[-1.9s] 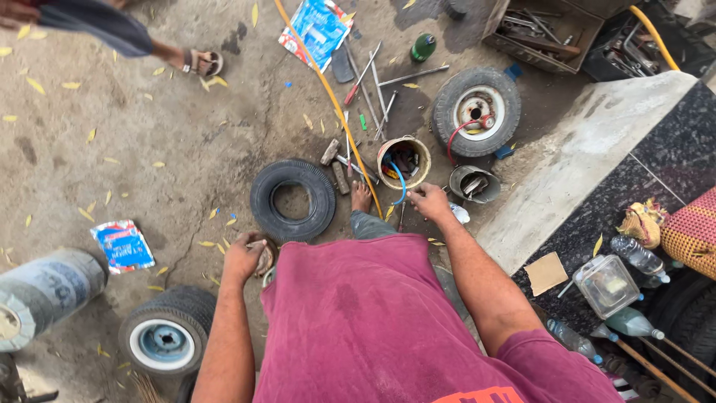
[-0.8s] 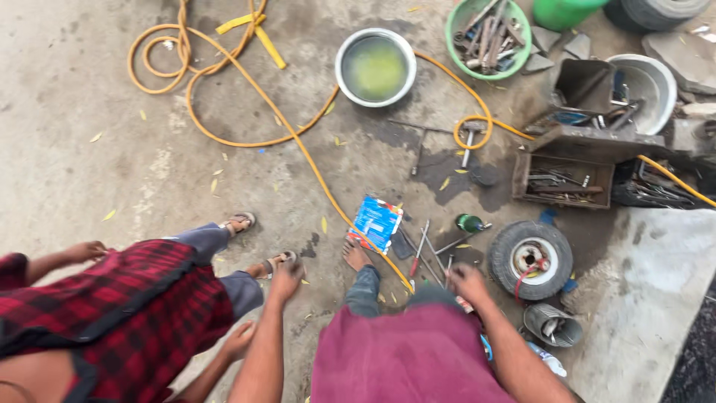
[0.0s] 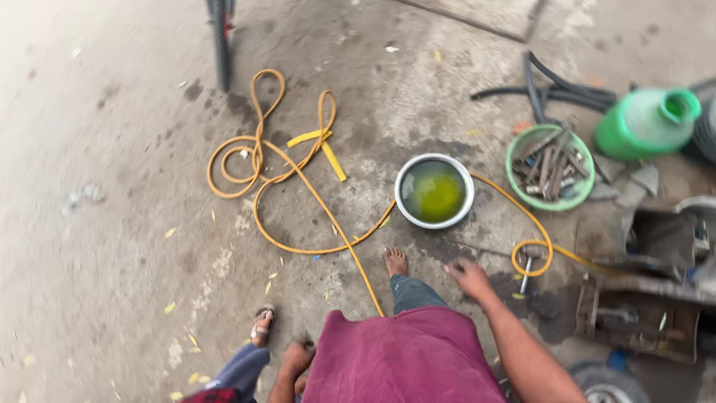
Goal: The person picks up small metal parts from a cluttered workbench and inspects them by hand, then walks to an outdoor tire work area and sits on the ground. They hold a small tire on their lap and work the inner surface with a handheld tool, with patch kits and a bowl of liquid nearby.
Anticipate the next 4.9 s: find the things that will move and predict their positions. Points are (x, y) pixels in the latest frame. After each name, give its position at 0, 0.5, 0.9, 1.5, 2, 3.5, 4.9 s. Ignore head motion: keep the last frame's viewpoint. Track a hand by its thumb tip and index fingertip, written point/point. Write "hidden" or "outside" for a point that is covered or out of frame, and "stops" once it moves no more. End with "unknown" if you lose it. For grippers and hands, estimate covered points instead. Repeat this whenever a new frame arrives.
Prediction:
left hand: (325, 337)/(317, 334) (336, 311)/(337, 307) outside/(387, 393) outside outside outside outside
right hand: (441, 265)/(447, 265) outside outside outside outside outside outside

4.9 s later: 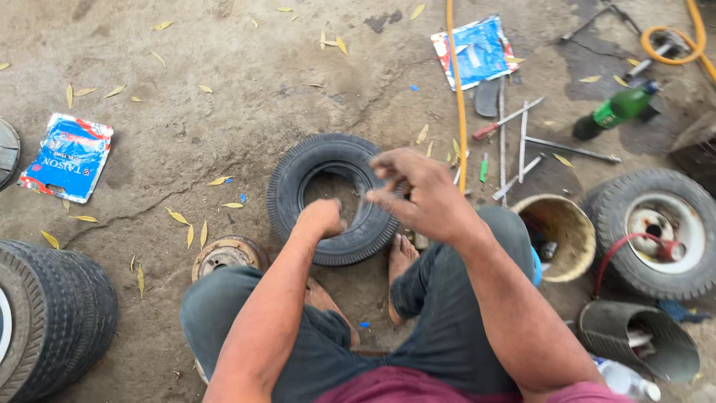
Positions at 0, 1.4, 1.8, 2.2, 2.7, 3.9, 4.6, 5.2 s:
small black rimless tire: (333, 198) (332, 231) (329, 233) (330, 235) (331, 233) (331, 209) (329, 226) (332, 228)
left hand: (345, 225)/(339, 210) (365, 239)/(351, 250) (360, 241)/(352, 241) (364, 241)/(358, 240) (360, 243)/(356, 241) (327, 191)/(313, 181) (354, 238)/(342, 240) (350, 253)/(343, 245)
right hand: (374, 192)/(379, 155) (403, 206)/(405, 174) (363, 219)/(360, 184) (381, 209)/(381, 176) (560, 150)/(666, 87) (466, 119)/(486, 78) (512, 122)/(512, 111) (446, 282)/(452, 282)

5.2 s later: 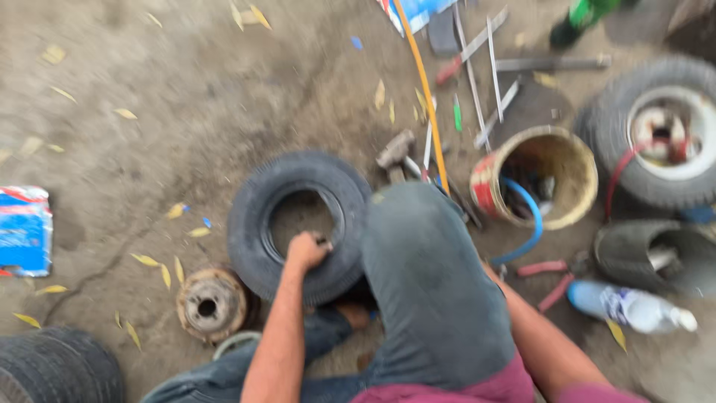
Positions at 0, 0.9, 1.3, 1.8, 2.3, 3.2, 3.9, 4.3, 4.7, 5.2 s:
small black rimless tire: (302, 227) (302, 227) (298, 234) (299, 235) (291, 239) (285, 248) (285, 248) (294, 238) (293, 243) (292, 233)
orange air hose with blue nozzle: (426, 95) (424, 82) (414, 64) (458, 31) (353, 39) (390, 57) (397, 58) (408, 62) (406, 64) (396, 42)
left hand: (332, 244)/(324, 238) (333, 235)/(326, 240) (330, 241)/(320, 245) (333, 238)/(323, 238) (333, 243)/(320, 244) (279, 251)/(232, 275) (281, 218)/(264, 208) (302, 202)/(309, 205) (280, 224)/(282, 220) (325, 225)/(325, 217)
right hand: (439, 247)/(446, 245) (452, 260)/(454, 246) (462, 272)/(465, 253) (542, 168)/(524, 167) (332, 236)/(328, 233) (334, 248)/(321, 232) (320, 252)/(312, 235) (327, 266)/(330, 233) (310, 252)/(309, 231) (252, 199)/(275, 170)

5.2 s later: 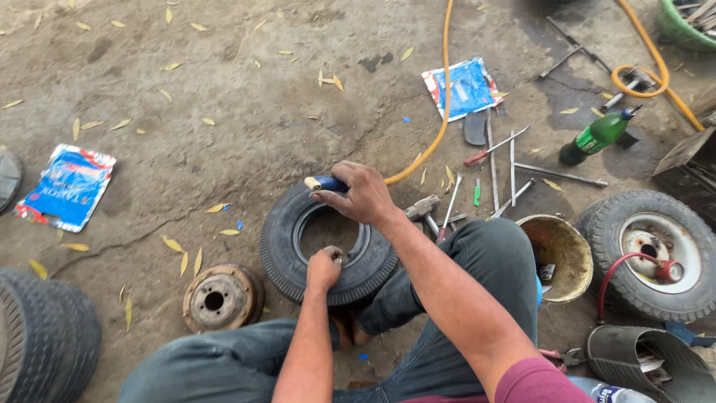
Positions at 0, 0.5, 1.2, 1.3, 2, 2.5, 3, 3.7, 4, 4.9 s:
orange air hose with blue nozzle: (444, 121) (435, 121) (446, 149) (441, 175) (460, 197) (460, 194) (454, 197) stops
left hand: (339, 258)/(341, 251) (342, 257)/(340, 252) (350, 256)/(345, 253) (350, 253)/(344, 250) (355, 257)/(347, 253) (356, 257)/(350, 252) (354, 255)/(347, 241) (355, 261)/(355, 245) (354, 259)/(354, 247) (354, 259)/(356, 252)
right hand: (313, 197)/(334, 182) (312, 226)/(308, 207) (350, 324)/(362, 314) (351, 314)/(361, 308) (354, 244)/(355, 238) (356, 248)/(359, 240) (354, 248)/(355, 241) (357, 256)/(359, 250) stops

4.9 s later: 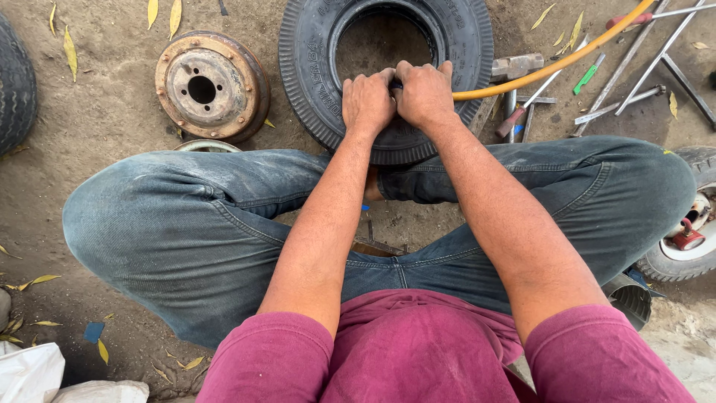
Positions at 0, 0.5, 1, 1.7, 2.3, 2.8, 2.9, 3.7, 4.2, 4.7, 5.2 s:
orange air hose with blue nozzle: (565, 62) (567, 63) (565, 63) outside stops
left hand: (387, 91)/(393, 82) (388, 90)/(393, 81) (387, 90)/(392, 81) (391, 91)/(382, 82) (372, 94)/(374, 92) (380, 96)/(370, 94) (375, 100)/(358, 97) (372, 103)/(374, 101) (370, 102)/(364, 98) (361, 96)/(354, 95) (355, 39)/(336, 16)
right hand: (398, 91)/(402, 84) (399, 92)/(404, 86) (398, 90)/(403, 83) (410, 86)/(422, 89) (386, 91)/(396, 100) (389, 97)/(399, 99) (387, 97)/(398, 100) (390, 106)/(386, 101) (388, 97)/(397, 98) (382, 96)/(400, 104) (438, 24)/(456, 17)

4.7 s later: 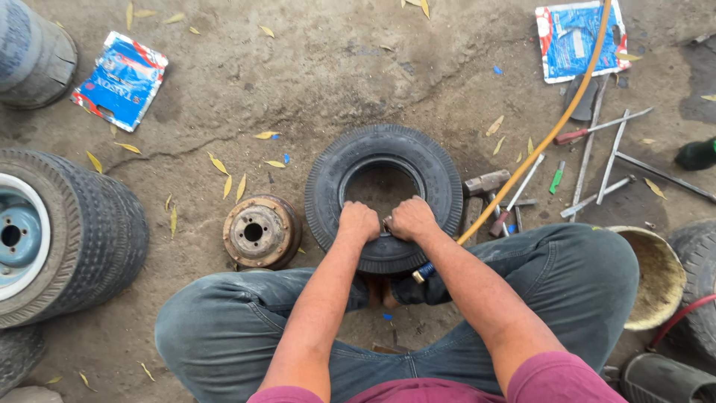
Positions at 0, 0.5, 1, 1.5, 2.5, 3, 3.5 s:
small black rimless tire: (383, 198) (386, 196) (387, 196) (381, 173) (374, 188) stops
left hand: (372, 223)/(368, 223) (360, 185)/(345, 173) (352, 212)/(315, 173) (358, 172)/(341, 151) (429, 218)/(412, 195) (425, 212)/(412, 191) (412, 187)/(399, 180)
right hand: (388, 221)/(404, 225) (417, 166)/(430, 160) (421, 203)/(460, 157) (422, 181)/(449, 143) (429, 171)/(454, 161) (430, 170)/(453, 160) (460, 125)/(470, 139)

